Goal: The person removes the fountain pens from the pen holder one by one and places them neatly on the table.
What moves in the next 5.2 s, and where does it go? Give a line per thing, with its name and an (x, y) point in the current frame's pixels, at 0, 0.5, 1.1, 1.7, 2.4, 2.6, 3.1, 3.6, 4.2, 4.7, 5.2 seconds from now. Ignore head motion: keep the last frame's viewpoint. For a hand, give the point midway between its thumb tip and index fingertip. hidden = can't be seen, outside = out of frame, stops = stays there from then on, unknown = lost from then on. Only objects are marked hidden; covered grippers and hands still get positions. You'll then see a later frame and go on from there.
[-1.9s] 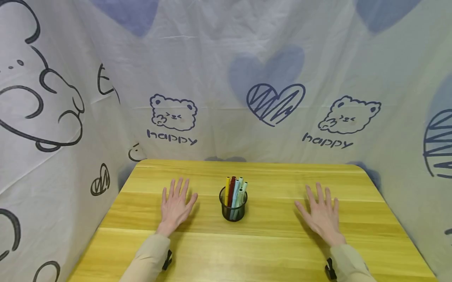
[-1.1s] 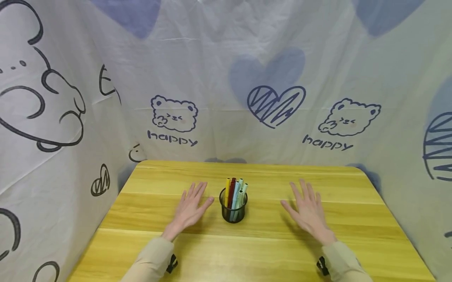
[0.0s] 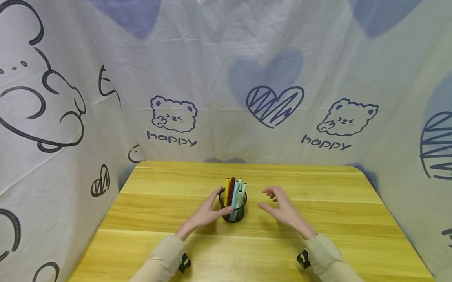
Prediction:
pale green fountain pen: (243, 196) (243, 196) (243, 196) (243, 196) (242, 195) (242, 195) (244, 195) (249, 192) (258, 189) (263, 188) (269, 189)
right hand: (257, 195) (246, 196) (238, 194) (235, 195) (235, 196) (236, 193) (241, 186) (248, 183) (262, 177) (264, 179) (269, 179)

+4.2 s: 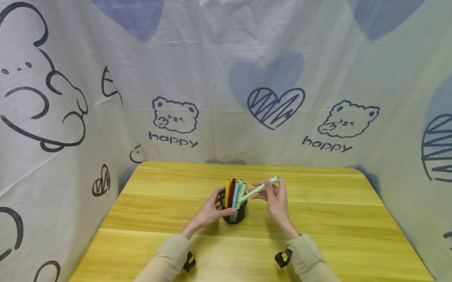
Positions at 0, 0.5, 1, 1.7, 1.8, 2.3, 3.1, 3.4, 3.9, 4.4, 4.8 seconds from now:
pale green fountain pen: (258, 190) (263, 189) (269, 190) (272, 203) (271, 206) (270, 211) (267, 216) stops
right hand: (262, 178) (265, 180) (270, 180) (268, 191) (267, 192) (265, 198) (261, 203) stops

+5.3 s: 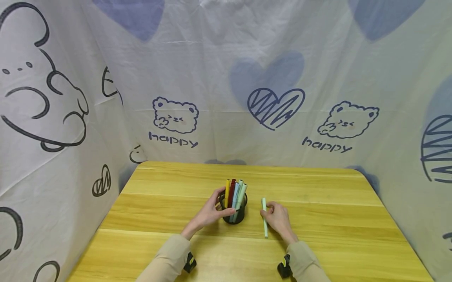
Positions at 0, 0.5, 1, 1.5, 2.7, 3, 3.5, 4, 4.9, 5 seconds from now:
pale green fountain pen: (240, 199) (240, 199) (240, 199) (240, 199) (240, 199) (240, 199) (240, 199) (242, 199) (253, 194) (255, 193)
right hand: (260, 205) (260, 205) (260, 203) (257, 195) (241, 187) (240, 187) (241, 188) (245, 186) (258, 182) (258, 182)

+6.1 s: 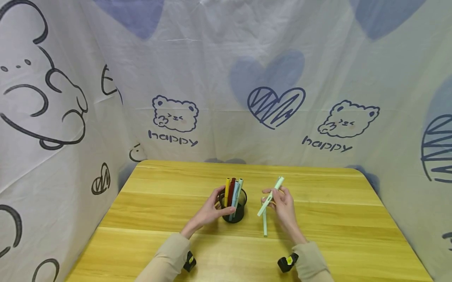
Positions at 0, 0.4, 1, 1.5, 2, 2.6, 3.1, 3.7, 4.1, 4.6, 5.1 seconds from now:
pale green fountain pen: (270, 197) (275, 203) (274, 210) (274, 214) (275, 216) stops
right hand: (269, 184) (271, 189) (270, 197) (269, 202) stops

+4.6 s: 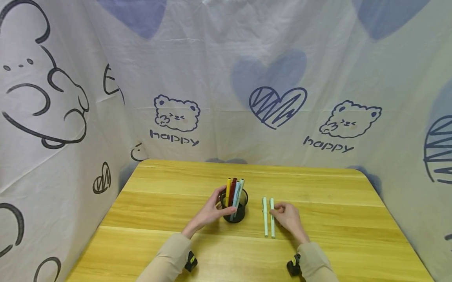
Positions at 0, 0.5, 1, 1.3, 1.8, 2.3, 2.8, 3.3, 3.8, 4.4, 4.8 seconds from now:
pale green fountain pen: (240, 190) (240, 190) (240, 190) (240, 190) (240, 190) (240, 190) (240, 194) (241, 195) (243, 193) (254, 189) (261, 187)
right hand: (269, 206) (269, 206) (269, 205) (269, 204) (254, 184) (240, 180) (239, 181) (241, 185) (243, 182) (256, 175) (262, 176)

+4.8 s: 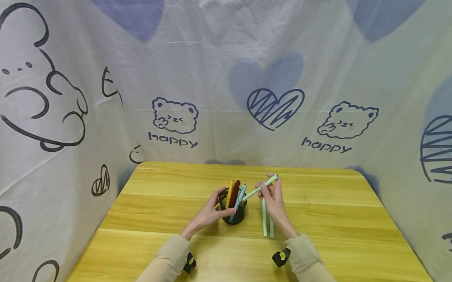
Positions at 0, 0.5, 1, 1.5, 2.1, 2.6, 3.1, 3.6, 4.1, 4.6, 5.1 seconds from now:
pale green fountain pen: (260, 188) (271, 190) (280, 196) (282, 202) (282, 208) (279, 214) (278, 216) (277, 218) stops
right hand: (260, 177) (269, 182) (279, 187) (281, 191) (277, 195) (275, 200) (273, 202) stops

